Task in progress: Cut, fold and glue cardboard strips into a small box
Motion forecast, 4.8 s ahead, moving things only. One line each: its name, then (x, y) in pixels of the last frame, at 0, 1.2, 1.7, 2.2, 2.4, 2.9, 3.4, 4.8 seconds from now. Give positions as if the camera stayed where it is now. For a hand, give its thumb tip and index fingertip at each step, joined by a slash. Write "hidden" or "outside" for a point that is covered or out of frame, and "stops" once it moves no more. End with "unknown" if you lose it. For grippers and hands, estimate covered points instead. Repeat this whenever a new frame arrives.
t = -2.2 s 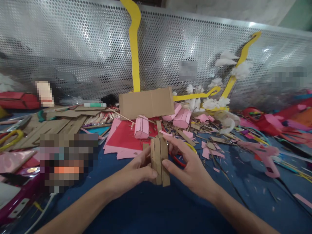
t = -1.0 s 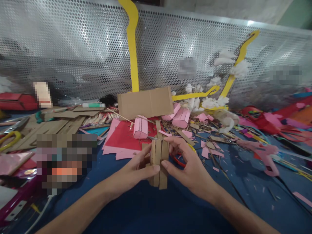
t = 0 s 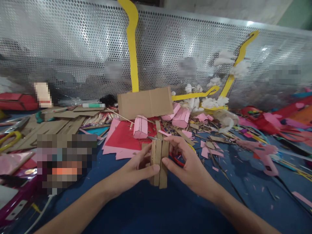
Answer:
small cardboard box: (156, 162) (157, 161) (158, 162) (157, 158) (156, 158) (156, 159) (149, 147) (104, 119)
brown cardboard strip: (164, 164) (163, 163) (163, 164) (163, 160) (165, 159) (163, 162) (167, 151) (154, 164)
left hand: (159, 165)/(159, 143) (159, 156)/(161, 147) (159, 159)/(162, 147) (157, 155)/(157, 146) (157, 155)/(155, 148) (156, 153)/(157, 144) (147, 141)/(146, 140) (109, 123)/(99, 119)
right hand: (165, 157)/(164, 141) (162, 157)/(156, 151) (161, 159)/(156, 151) (163, 158)/(166, 136) (164, 158)/(164, 136) (164, 159)/(165, 142) (177, 142)/(179, 135) (168, 168)/(163, 171)

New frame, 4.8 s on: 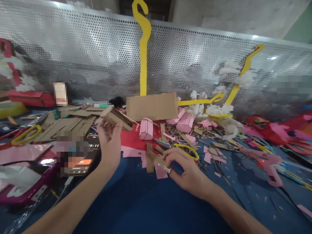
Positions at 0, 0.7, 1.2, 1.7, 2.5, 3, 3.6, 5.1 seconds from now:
small cardboard box: (117, 119) (152, 138) (148, 136) (147, 138) (143, 153) (151, 138) (142, 134) (138, 129)
brown cardboard strip: (160, 162) (156, 167) stops
scissors with red and yellow handles: (175, 149) (175, 149) (177, 150) (178, 145) (183, 145) (179, 142) stops
left hand: (121, 123)/(112, 119) (152, 143)/(150, 131) (147, 136)/(142, 130) (143, 133)/(147, 131) (146, 139)/(154, 138) (141, 142)/(152, 139) (149, 139)/(145, 132) (138, 130)/(137, 124)
right hand: (172, 169)/(168, 170) (180, 151)/(177, 149) (183, 153)/(180, 149) (191, 153)/(183, 143) (189, 149)/(186, 138) (185, 151)/(182, 139) (181, 152)/(180, 139) (185, 153)/(181, 140)

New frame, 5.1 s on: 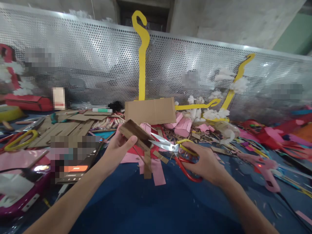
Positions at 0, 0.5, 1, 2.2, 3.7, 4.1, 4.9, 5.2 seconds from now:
small cardboard box: (136, 135) (135, 135) (135, 135) (139, 139) stops
left hand: (136, 135)/(135, 130) (135, 137)/(133, 134) (137, 139)/(133, 132) (140, 142)/(138, 134) (142, 142)/(138, 135) (142, 143)/(139, 134) stops
right hand: (183, 159)/(178, 145) (184, 159)/(179, 149) (182, 158)/(178, 146) (182, 155)/(179, 144) (186, 154)/(185, 156) (177, 156)/(182, 150) (184, 155)/(186, 157) (184, 155)/(186, 157)

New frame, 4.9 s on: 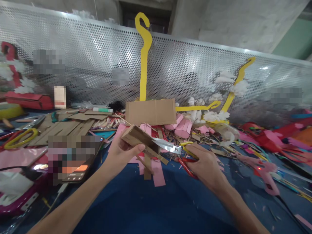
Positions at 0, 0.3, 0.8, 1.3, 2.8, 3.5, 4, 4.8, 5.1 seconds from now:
small cardboard box: (140, 141) (140, 141) (140, 141) (140, 140) (144, 144) (145, 146) (148, 150) stops
left hand: (144, 144)/(139, 131) (143, 143)/(139, 133) (144, 142)/(139, 133) (143, 141)/(139, 133) (148, 147)/(143, 136) (149, 148)/(145, 140) (150, 153)/(147, 139) (150, 152)/(146, 142) (149, 152)/(147, 138)
right hand: (185, 156)/(187, 158) (184, 156)/(186, 158) (183, 155)/(187, 160) (180, 155)/(187, 154) (178, 156)/(188, 161) (178, 156)/(181, 152) (183, 161)/(188, 164) (182, 157)/(185, 161) (177, 157)/(180, 152)

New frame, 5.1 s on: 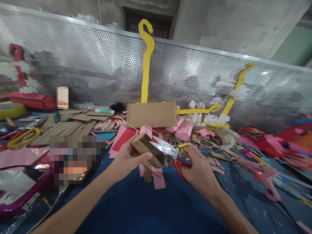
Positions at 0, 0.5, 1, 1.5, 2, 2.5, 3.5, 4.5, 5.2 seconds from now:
small cardboard box: (149, 151) (150, 153) (150, 153) (138, 136) (130, 138) (137, 136) (136, 137) (137, 138) (138, 136)
scissors with red and yellow handles: (175, 153) (176, 154) (177, 153) (181, 151) (176, 156) (175, 154) (172, 159) (174, 156) (175, 154)
left hand: (151, 154)/(148, 140) (152, 157)/(151, 143) (153, 158)/(151, 144) (135, 134)/(136, 131) (128, 133)/(135, 135) (133, 132)/(137, 132) (138, 142)/(135, 135) (138, 139)/(135, 135) (136, 135)/(138, 135)
right hand: (178, 159)/(181, 155) (184, 159)/(181, 156) (183, 157)/(186, 162) (180, 156)/(184, 154) (178, 159)/(178, 155) (178, 160)/(178, 156) (178, 170)/(187, 173) (183, 166)/(190, 170) (178, 162)/(181, 164)

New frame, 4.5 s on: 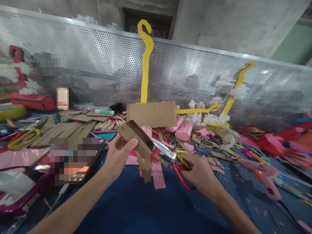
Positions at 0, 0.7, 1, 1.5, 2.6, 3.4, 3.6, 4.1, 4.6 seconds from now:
small cardboard box: (136, 138) (138, 137) (145, 142) (153, 152) (150, 149) (156, 172) stops
scissors with red and yellow handles: (174, 156) (174, 154) (170, 161) (176, 170) stops
left hand: (137, 140)/(134, 135) (135, 135)/(137, 135) (143, 141)/(148, 139) (154, 152)/(158, 142) (148, 149)/(153, 143) (159, 169)/(161, 148) (161, 170)/(163, 149) (158, 168)/(160, 150) (159, 169)/(160, 150)
right hand: (183, 166)/(189, 170) (178, 162)/(180, 163) (176, 159)/(172, 156) (164, 171)/(161, 173) (185, 151)/(183, 153) (174, 159)/(171, 157) (174, 159)/(171, 156) (176, 158)/(171, 159) (174, 160)/(169, 161)

